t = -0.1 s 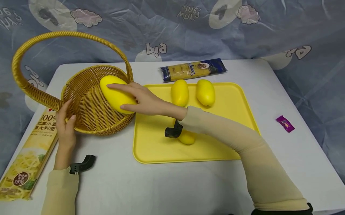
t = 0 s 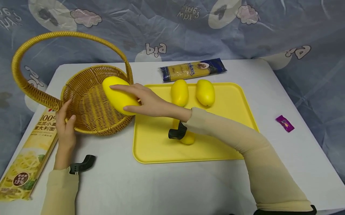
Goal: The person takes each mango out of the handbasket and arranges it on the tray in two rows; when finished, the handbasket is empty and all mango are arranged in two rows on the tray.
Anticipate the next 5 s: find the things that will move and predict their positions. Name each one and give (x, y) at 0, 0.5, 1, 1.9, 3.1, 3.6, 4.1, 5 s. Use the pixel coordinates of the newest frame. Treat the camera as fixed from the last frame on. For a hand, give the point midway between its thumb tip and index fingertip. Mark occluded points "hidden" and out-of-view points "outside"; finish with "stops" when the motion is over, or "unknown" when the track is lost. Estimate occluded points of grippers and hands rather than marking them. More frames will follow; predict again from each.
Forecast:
yellow mango: (121, 96) (144, 99) (164, 103) (201, 108) (213, 123) stops
right hand: (121, 98) (148, 102) (170, 106) (207, 109) (219, 123) (218, 125) (219, 125) (221, 123)

